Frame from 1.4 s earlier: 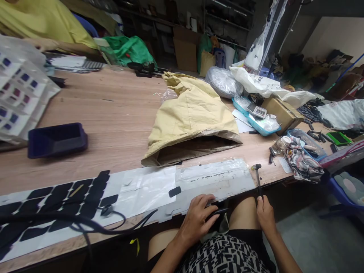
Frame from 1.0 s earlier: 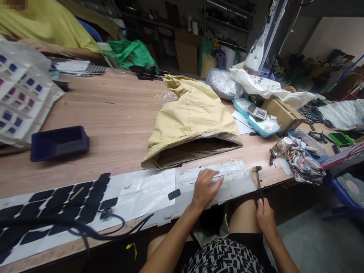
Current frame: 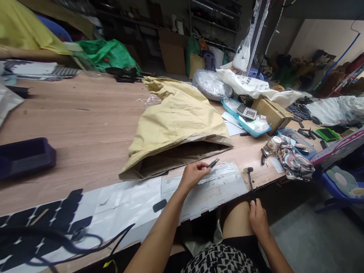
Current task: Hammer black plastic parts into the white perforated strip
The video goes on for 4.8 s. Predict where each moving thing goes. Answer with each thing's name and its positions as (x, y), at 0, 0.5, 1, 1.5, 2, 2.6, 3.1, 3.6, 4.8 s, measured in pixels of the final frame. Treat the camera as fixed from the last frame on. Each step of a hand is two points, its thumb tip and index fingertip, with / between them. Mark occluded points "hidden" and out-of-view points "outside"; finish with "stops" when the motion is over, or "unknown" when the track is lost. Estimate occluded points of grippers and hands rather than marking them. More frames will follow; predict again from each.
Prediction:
small hammer with black handle: (251, 185) (250, 185) (233, 195) (227, 197) (249, 182) (250, 182) (249, 182) (250, 183) (227, 193)
slim black plastic part: (212, 165) (211, 183) (212, 183) (210, 184) (212, 184) hidden hidden hidden hidden
left hand: (210, 168)/(209, 166) (209, 186)/(211, 182) (210, 186)/(212, 182) (209, 185)/(212, 182) (210, 187)/(211, 184) (204, 233)/(206, 229) (215, 148)/(215, 148) (221, 146)/(217, 149) (206, 184)/(206, 181)
right hand: (252, 201)/(250, 205) (251, 202)/(249, 209) (238, 211)/(235, 211) (233, 212)/(231, 213) (252, 199)/(250, 203) (252, 199)/(251, 203) (251, 200)/(250, 203) (251, 200)/(249, 203) (233, 208)/(232, 213)

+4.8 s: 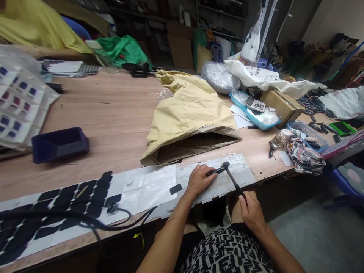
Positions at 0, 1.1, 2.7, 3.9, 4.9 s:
small hammer with black handle: (235, 183) (259, 172) (258, 172) (235, 184) (255, 172)
left hand: (216, 173)/(215, 171) (216, 179)/(216, 176) (204, 142)/(201, 145) (218, 174)/(219, 171) (218, 173)/(218, 171)
right hand: (241, 196)/(240, 201) (260, 186)/(258, 190) (260, 188)/(257, 190) (242, 198)/(239, 200) (257, 187)/(255, 192)

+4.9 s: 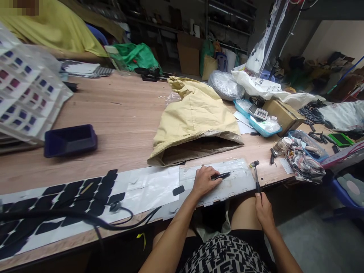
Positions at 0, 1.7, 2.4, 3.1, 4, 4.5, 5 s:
small hammer with black handle: (257, 178) (255, 179) (256, 179) (237, 193) (258, 178) stops
left hand: (220, 177)/(220, 176) (206, 143)/(202, 146) (218, 182)/(218, 180) (218, 182)/(218, 179) (218, 183)/(218, 181) (212, 215)/(215, 210) (210, 144)/(207, 145)
right hand: (258, 194)/(255, 198) (258, 195)/(256, 198) (257, 194)/(255, 199) (244, 206)/(243, 212) (261, 192)/(259, 196) stops

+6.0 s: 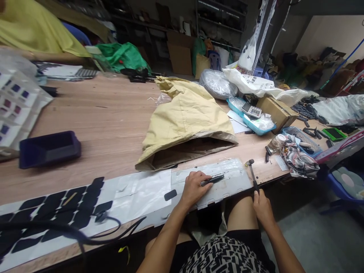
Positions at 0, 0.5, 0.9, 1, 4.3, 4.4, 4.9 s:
small hammer with black handle: (253, 177) (234, 188) (233, 189) (228, 189) (252, 176) stops
right hand: (256, 192)/(255, 195) (241, 202)/(240, 206) (239, 203)/(237, 207) (236, 205)/(234, 208) (255, 193)/(254, 195) stops

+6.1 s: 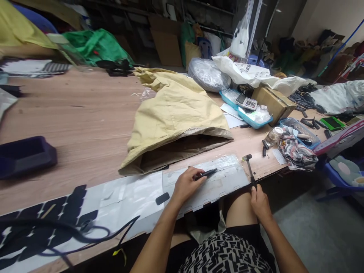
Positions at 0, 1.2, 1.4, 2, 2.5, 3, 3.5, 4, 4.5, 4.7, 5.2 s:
small hammer with black handle: (251, 172) (222, 190) (225, 188) (250, 172) (250, 171) (250, 172) (250, 172) (250, 172) (225, 186) (225, 187) (233, 180)
slim black plastic part: (205, 174) (207, 176) (207, 175) (215, 218) hidden hidden hidden hidden hidden hidden hidden
slim black plastic part: hidden hidden hidden hidden hidden hidden (204, 153) (209, 177) stops
left hand: (205, 175)/(205, 172) (207, 177)/(208, 174) (207, 177)/(208, 174) (210, 221)/(213, 216) (214, 186)/(215, 182) unknown
right hand: (254, 188)/(252, 191) (232, 204)/(230, 206) (233, 201)/(233, 204) (252, 188)/(251, 190) (252, 188)/(251, 191) (252, 188)/(250, 191) (252, 188)/(250, 190) (253, 188)/(251, 192) (234, 202)/(233, 206) (233, 202)/(232, 206) (239, 194)/(239, 196)

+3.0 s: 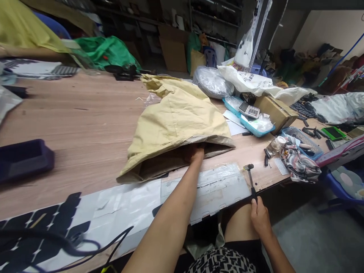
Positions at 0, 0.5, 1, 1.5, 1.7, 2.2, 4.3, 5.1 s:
small hammer with black handle: (251, 182) (252, 182) (252, 183) (226, 198) (226, 199) (235, 192) (253, 180) (249, 185)
slim black plastic part: hidden (206, 162) (209, 187) (206, 187) (206, 188) (208, 187) hidden hidden
right hand: (254, 200)/(251, 203) (254, 200)/(252, 201) (254, 200)/(252, 204) (235, 216)/(234, 219) (234, 216)/(233, 220) (241, 207)/(240, 209) (255, 198)/(253, 199) (252, 201)/(250, 205)

